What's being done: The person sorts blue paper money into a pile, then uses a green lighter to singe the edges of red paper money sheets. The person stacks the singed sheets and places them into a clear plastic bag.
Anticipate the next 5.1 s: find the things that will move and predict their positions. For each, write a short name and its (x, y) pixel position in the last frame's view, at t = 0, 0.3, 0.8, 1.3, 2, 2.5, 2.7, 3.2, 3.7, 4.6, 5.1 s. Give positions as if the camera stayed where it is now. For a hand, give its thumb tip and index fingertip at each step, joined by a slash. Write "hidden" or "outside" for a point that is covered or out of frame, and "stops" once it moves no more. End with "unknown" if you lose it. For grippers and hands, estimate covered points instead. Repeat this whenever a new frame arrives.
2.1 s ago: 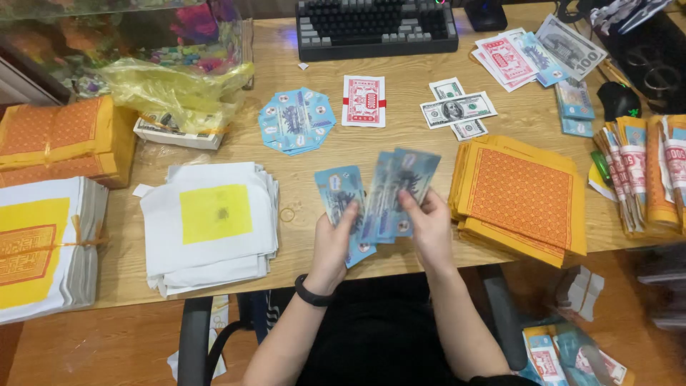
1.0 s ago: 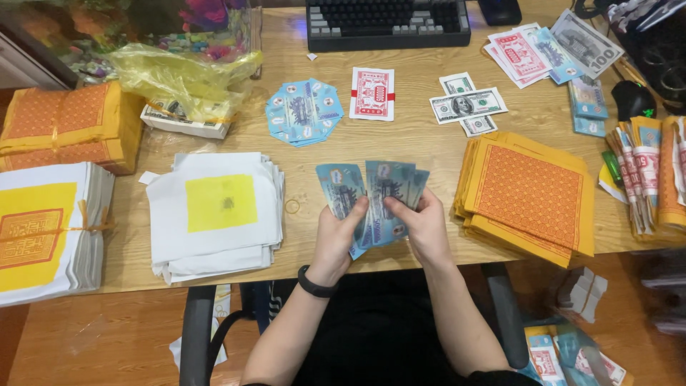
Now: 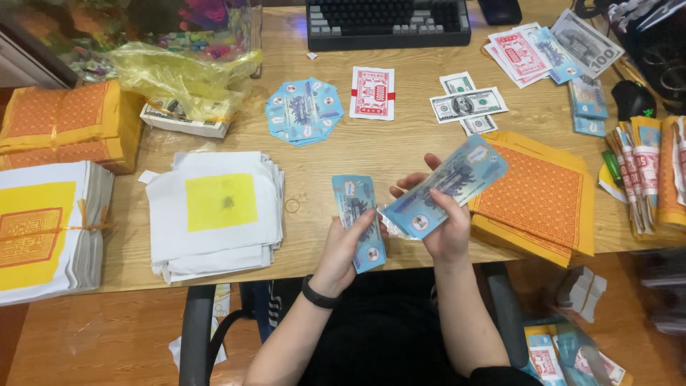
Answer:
stack of blue paper money: (359, 218) (365, 215) (363, 211) (363, 204) (339, 192) (241, 199) (253, 206) (268, 207) (329, 211) (335, 209) (329, 206)
small batch of blue paper money: (446, 187) (443, 197) (411, 214) (412, 224) (368, 220) (307, 175) (305, 106) (303, 113) stops
small batch of blue paper money: hidden hidden hidden hidden hidden hidden hidden hidden (355, 208) (377, 212) (372, 214)
left hand: (374, 211)/(378, 215) (390, 216)/(386, 210) (379, 218)/(380, 203) (384, 217)/(379, 209) (373, 215)/(353, 193) (266, 189)/(250, 181) (260, 197)/(264, 187) (275, 197)/(283, 192) (351, 202)/(344, 196) (354, 206)/(353, 203) (360, 204)/(355, 199)
right hand: (431, 193)/(428, 158) (421, 209)/(426, 167) (383, 229)/(388, 182) (368, 229)/(366, 203) (358, 252)/(351, 251) (344, 173)/(344, 165) (337, 113)/(339, 110) (335, 103)/(345, 97) (358, 192)/(366, 191) (380, 191)/(380, 180) (373, 203)/(388, 190)

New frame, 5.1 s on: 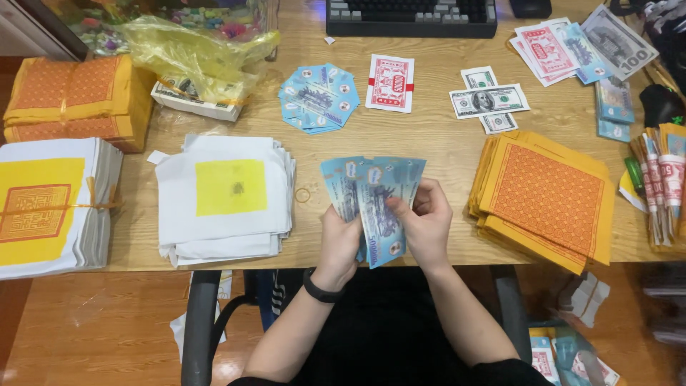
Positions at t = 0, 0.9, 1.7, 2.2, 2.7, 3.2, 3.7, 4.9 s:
stack of blue paper money: (343, 198) (351, 201) (363, 215) (374, 220) (374, 221) (374, 218) (337, 214) (303, 204)
small batch of blue paper money: (386, 209) (402, 201) (442, 198) (434, 212) (437, 202) (440, 205) (366, 227) (317, 98)
left hand: (375, 198)/(369, 192) (372, 190)/(370, 188) (378, 208)/(376, 206) (394, 219)/(392, 211) (393, 218)/(392, 205) (391, 223)/(389, 211) (373, 227)/(354, 203) (324, 198)/(317, 192)
right hand: (388, 198)/(405, 186) (392, 195)/(402, 181) (431, 200)/(435, 153) (418, 216)/(418, 174) (413, 214)/(413, 178) (408, 217)/(400, 193) (369, 251)/(374, 254) (338, 66)/(340, 72)

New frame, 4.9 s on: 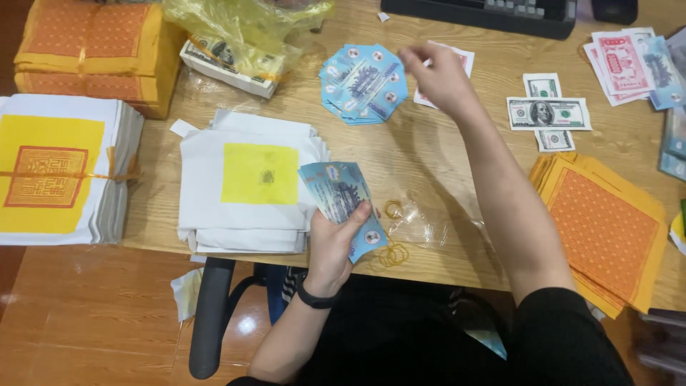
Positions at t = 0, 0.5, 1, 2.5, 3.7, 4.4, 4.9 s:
stack of blue paper money: (343, 206) (371, 215) (385, 211) (391, 211) (395, 215) (404, 223) (408, 227)
small batch of blue paper money: hidden (397, 212) (445, 229) (437, 233) (475, 223) (500, 224) (510, 236)
left hand: (368, 204)/(359, 194) (388, 208)/(391, 201) (413, 211)/(408, 202) (427, 227)/(416, 213) (417, 217)/(416, 223) (436, 239)/(423, 231) (440, 260)/(429, 241)
right hand: (401, 51)/(399, 57) (396, 213)/(402, 221) (440, 228)/(441, 213) (427, 235)/(440, 212) (455, 223)/(466, 203) (491, 226)/(490, 183) (529, 233)/(520, 188)

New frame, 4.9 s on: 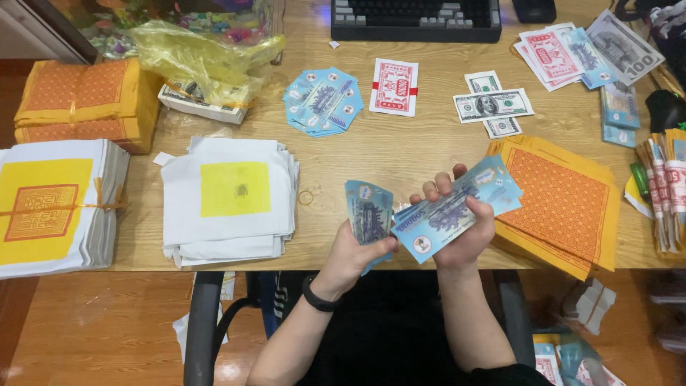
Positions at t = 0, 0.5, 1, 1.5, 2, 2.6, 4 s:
stack of blue paper money: (369, 216) (369, 213) (381, 222) (379, 226) (367, 221) (304, 212) (330, 200)
small batch of blue paper money: (456, 208) (455, 203) (462, 200) (456, 201) (444, 201) (356, 82) (310, 98)
left hand: (400, 241)/(390, 226) (399, 230)/(390, 222) (407, 236)/(402, 232) (403, 230)/(397, 216) (400, 225)/(388, 211) (314, 199)/(326, 202) (338, 184)/(342, 193)
right hand: (470, 202)/(457, 164) (474, 202)/(451, 169) (484, 197)/(461, 155) (470, 202)/(459, 159) (459, 205)/(453, 165) (389, 82)/(390, 81) (379, 183)/(384, 181)

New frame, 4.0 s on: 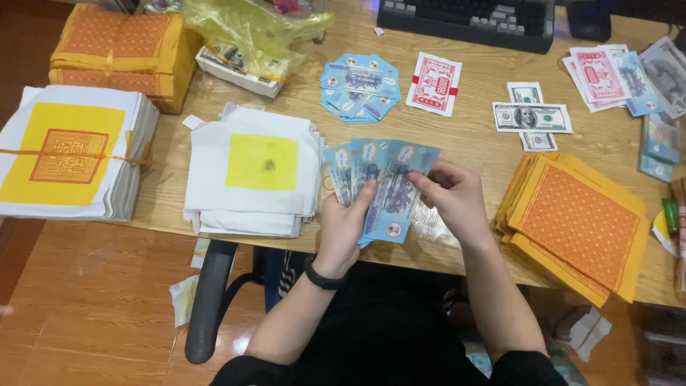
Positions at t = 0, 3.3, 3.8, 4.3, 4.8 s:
stack of blue paper money: (359, 188) (360, 101) stops
red paper money bundle with red band: hidden hidden hidden (655, 48) (424, 150)
left hand: (375, 172)/(375, 182) (437, 165)/(426, 142) (442, 163)/(433, 140) (453, 142)/(467, 134) (406, 162)/(415, 166)

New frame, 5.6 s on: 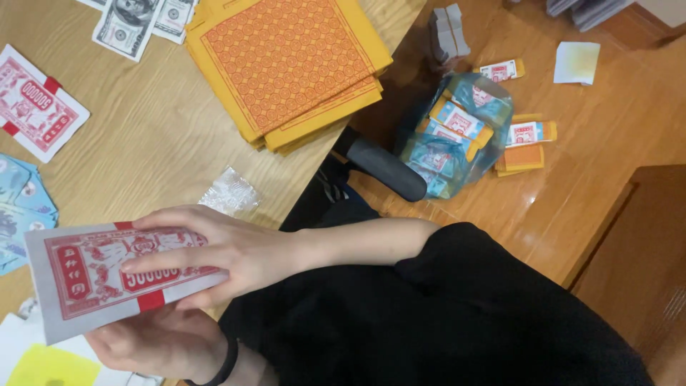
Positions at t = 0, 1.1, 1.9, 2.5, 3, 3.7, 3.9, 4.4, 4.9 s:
red paper money bundle with red band: (123, 273) (34, 318) (82, 292) (75, 295) (98, 287) (123, 265) (121, 272) (153, 290) (127, 362)
loose red paper money sheets: hidden hidden hidden hidden hidden (159, 173) (291, 21) (343, 7) (340, 9)
left hand: (102, 325)/(78, 273) (80, 336)/(35, 342) (117, 320)/(96, 325) (123, 322)/(57, 299) (126, 288)/(100, 272) (87, 299)/(80, 252) (97, 309)/(95, 286) (141, 314)/(127, 304) (100, 384)/(99, 325)
right hand: (182, 309)/(137, 269) (125, 302)/(73, 285) (156, 282)/(138, 243) (122, 295)/(99, 297) (131, 326)/(87, 301) (157, 170)/(131, 127) (307, 19)/outside outside (201, 284)/(173, 276)

